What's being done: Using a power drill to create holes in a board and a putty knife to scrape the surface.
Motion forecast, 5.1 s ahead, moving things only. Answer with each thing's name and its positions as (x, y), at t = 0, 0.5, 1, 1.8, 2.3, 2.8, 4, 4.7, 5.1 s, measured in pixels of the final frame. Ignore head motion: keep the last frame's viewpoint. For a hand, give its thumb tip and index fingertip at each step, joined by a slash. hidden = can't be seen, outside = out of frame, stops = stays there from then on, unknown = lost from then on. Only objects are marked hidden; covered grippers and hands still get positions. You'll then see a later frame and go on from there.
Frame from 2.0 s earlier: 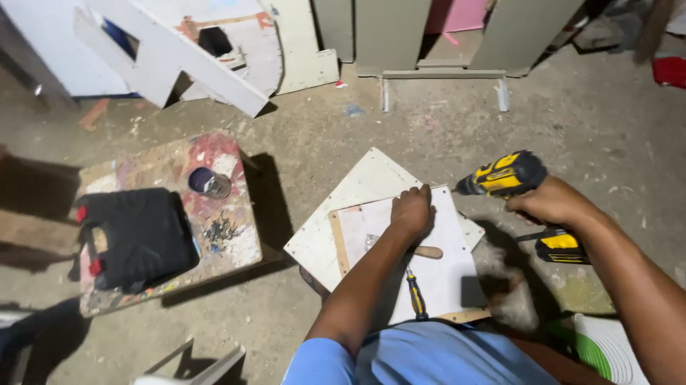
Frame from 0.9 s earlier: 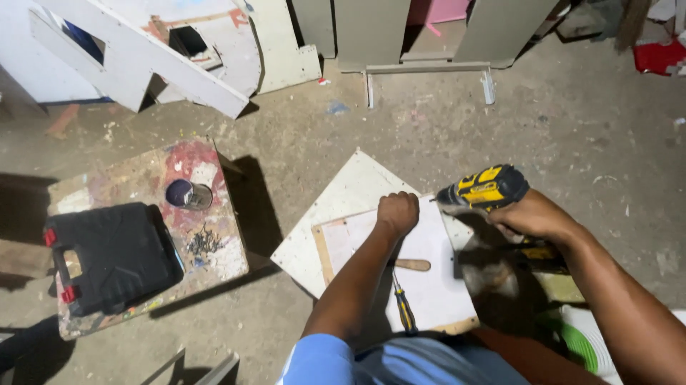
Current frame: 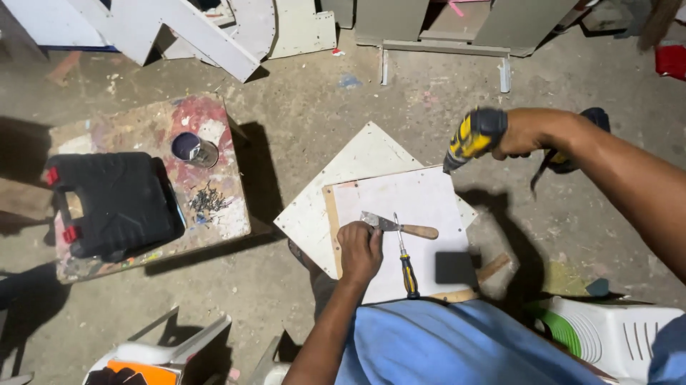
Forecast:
yellow and black cordless drill: (485, 135) (497, 151) (500, 147) (507, 151) (507, 147) (506, 154) (527, 167) (510, 246) (386, 289)
left hand: (376, 231)/(371, 237) (376, 228)/(370, 233) (371, 229)/(372, 230) (370, 229)/(372, 224) (369, 230)/(370, 226) (364, 230)/(367, 213) (450, 183)/(446, 174) (358, 245)/(363, 236) (325, 259)/(334, 256)
right hand: (501, 157)/(489, 157) (503, 173)/(506, 169) (506, 171)/(511, 168) (514, 175)/(505, 172) (514, 171)/(517, 169) (508, 179)/(510, 176) (524, 191)/(510, 178) (473, 246)/(453, 231) (399, 308)/(381, 270)

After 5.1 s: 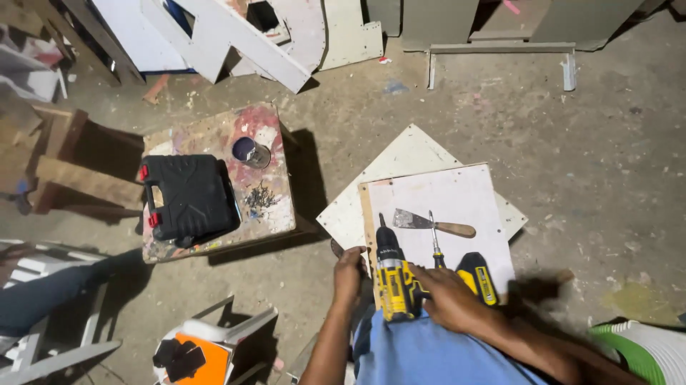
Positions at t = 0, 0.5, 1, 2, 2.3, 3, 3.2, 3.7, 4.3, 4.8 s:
yellow and black cordless drill: (413, 280) (439, 274) stops
wooden-handled putty knife: (434, 225) (415, 221) (480, 190) (488, 173) (490, 176) (480, 159) (488, 182) (504, 146) (499, 183) (495, 168)
left hand: (357, 251)/(366, 249) (380, 246)/(376, 243) (442, 234)/(439, 215) (482, 219)/(480, 184) (473, 225)/(479, 187) (488, 224)/(482, 187) (486, 222)/(481, 190) (485, 225)/(481, 189) (480, 227)/(481, 194) (489, 220)/(481, 187)
right hand: (428, 303)/(410, 265) (416, 231)/(418, 213) (469, 185)/(482, 164) (485, 170)/(491, 180) (488, 177)/(485, 183) (485, 171)/(489, 167) (493, 178)/(487, 185) (509, 155)/(490, 159) (496, 177)/(497, 166) (498, 182)/(496, 173)

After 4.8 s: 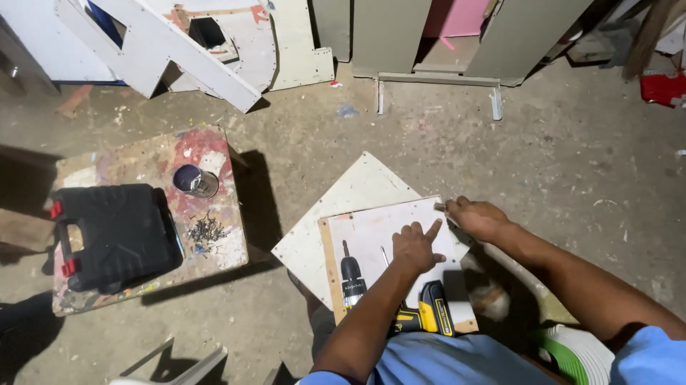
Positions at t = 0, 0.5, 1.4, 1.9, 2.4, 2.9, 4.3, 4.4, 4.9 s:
wooden-handled putty knife: (454, 211) (468, 206) (455, 228) (471, 195) (465, 212) (489, 250) (442, 218) (445, 218) (427, 206)
left hand: (447, 255)/(437, 221) (444, 254)/(437, 221) (445, 255)/(437, 223) (432, 261)/(438, 223) (438, 258)/(439, 220) (435, 223)/(422, 198) (420, 236)/(409, 211) (419, 236)/(409, 212) (418, 242)/(408, 217)
right hand: (452, 216)/(450, 206) (452, 209)/(449, 208) (443, 208)/(441, 218) (450, 198)/(445, 197) (454, 179)/(456, 186) (488, 223)/(482, 239) (423, 211)/(426, 220) (423, 210)/(428, 219) (424, 206)/(427, 204)

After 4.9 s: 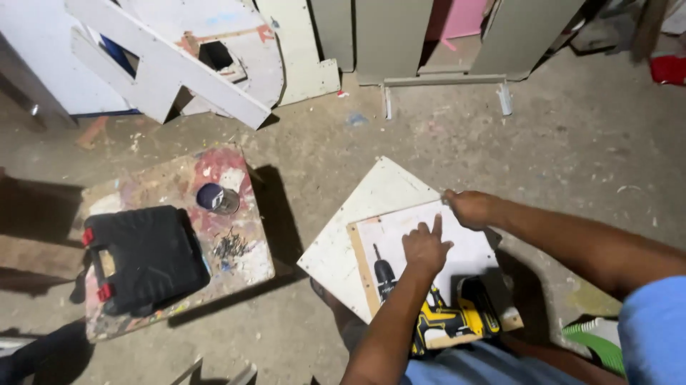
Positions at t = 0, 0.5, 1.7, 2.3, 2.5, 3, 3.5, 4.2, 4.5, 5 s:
wooden-handled putty knife: (454, 203) (470, 217) (464, 209) (464, 215) (462, 230) (463, 232) (462, 229) (458, 206) (448, 229) (524, 228)
left hand: (450, 240)/(436, 216) (452, 241)/(444, 212) (455, 244)/(419, 210) (454, 242)/(422, 210) (453, 242)/(422, 209) (453, 244)/(422, 210) (454, 245)/(422, 211) (454, 245)/(425, 212) (449, 243)/(423, 211) (454, 244)/(446, 207)
right hand: (452, 203)/(454, 201) (464, 190)/(460, 196) (464, 213)/(457, 207) (452, 206)/(451, 220) (450, 216)/(448, 224) (453, 215)/(449, 222) (455, 215)/(449, 223) (454, 200)/(453, 205) (445, 203)/(443, 210) (520, 199)/(515, 209)

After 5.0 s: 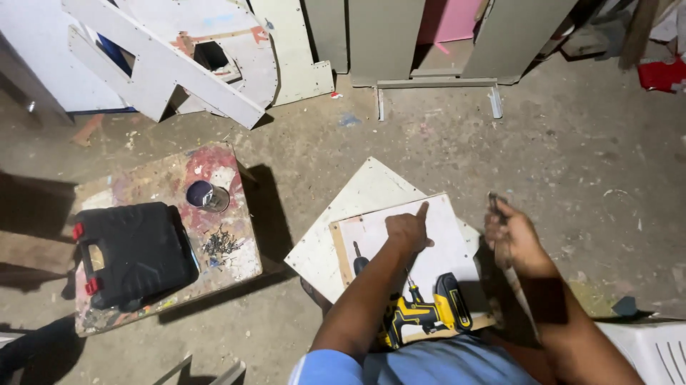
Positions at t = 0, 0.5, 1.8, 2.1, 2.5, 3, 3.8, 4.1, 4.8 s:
wooden-handled putty knife: (498, 227) (450, 231) (437, 201) (439, 227) (428, 198) (442, 226) (479, 240) (429, 247) (451, 262)
left hand: (433, 242)/(426, 205) (431, 241)/(410, 205) (428, 237)/(406, 205) (428, 240)/(408, 207) (430, 240)/(408, 208) (432, 241)/(410, 209) (408, 224)/(396, 220) (302, 297)/(303, 280) (327, 278)/(326, 268)
right hand: (495, 199)/(490, 208) (436, 212)/(436, 216) (429, 202)/(434, 210) (429, 210)/(427, 218) (427, 204)/(429, 203) (425, 215)/(427, 222) (461, 239)/(456, 220) (415, 253)/(411, 234) (419, 327)/(397, 284)

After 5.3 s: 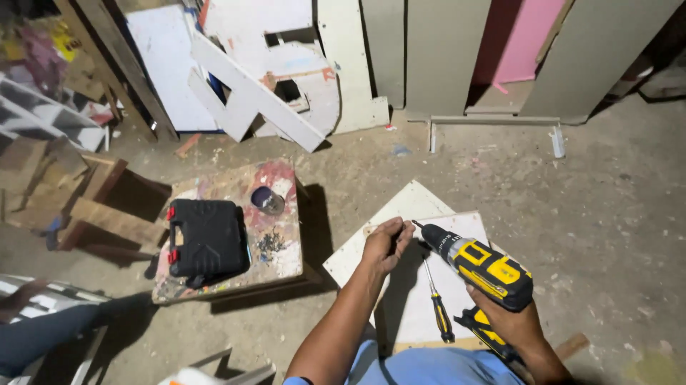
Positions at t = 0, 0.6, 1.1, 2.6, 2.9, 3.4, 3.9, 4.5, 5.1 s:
yellow and black cordless drill: (485, 277) (481, 283) (492, 296) (484, 188) (484, 192) (477, 190) (484, 193) (477, 190) (617, 232)
left hand: (398, 223)/(399, 219) (411, 228)/(409, 226) (445, 240)/(440, 231) (479, 172)/(476, 169) (476, 177)/(474, 172) (469, 175)/(467, 171) (477, 178)/(473, 173) (423, 220)/(424, 219) (453, 240)/(445, 235)
right hand: (467, 286)/(467, 264) (475, 309)/(487, 289) (492, 304)/(488, 276) (487, 211)/(493, 216) (488, 213)/(497, 219) (486, 213)/(492, 217) (486, 216)/(492, 220) (485, 214)/(491, 200) (591, 241)/(605, 233)

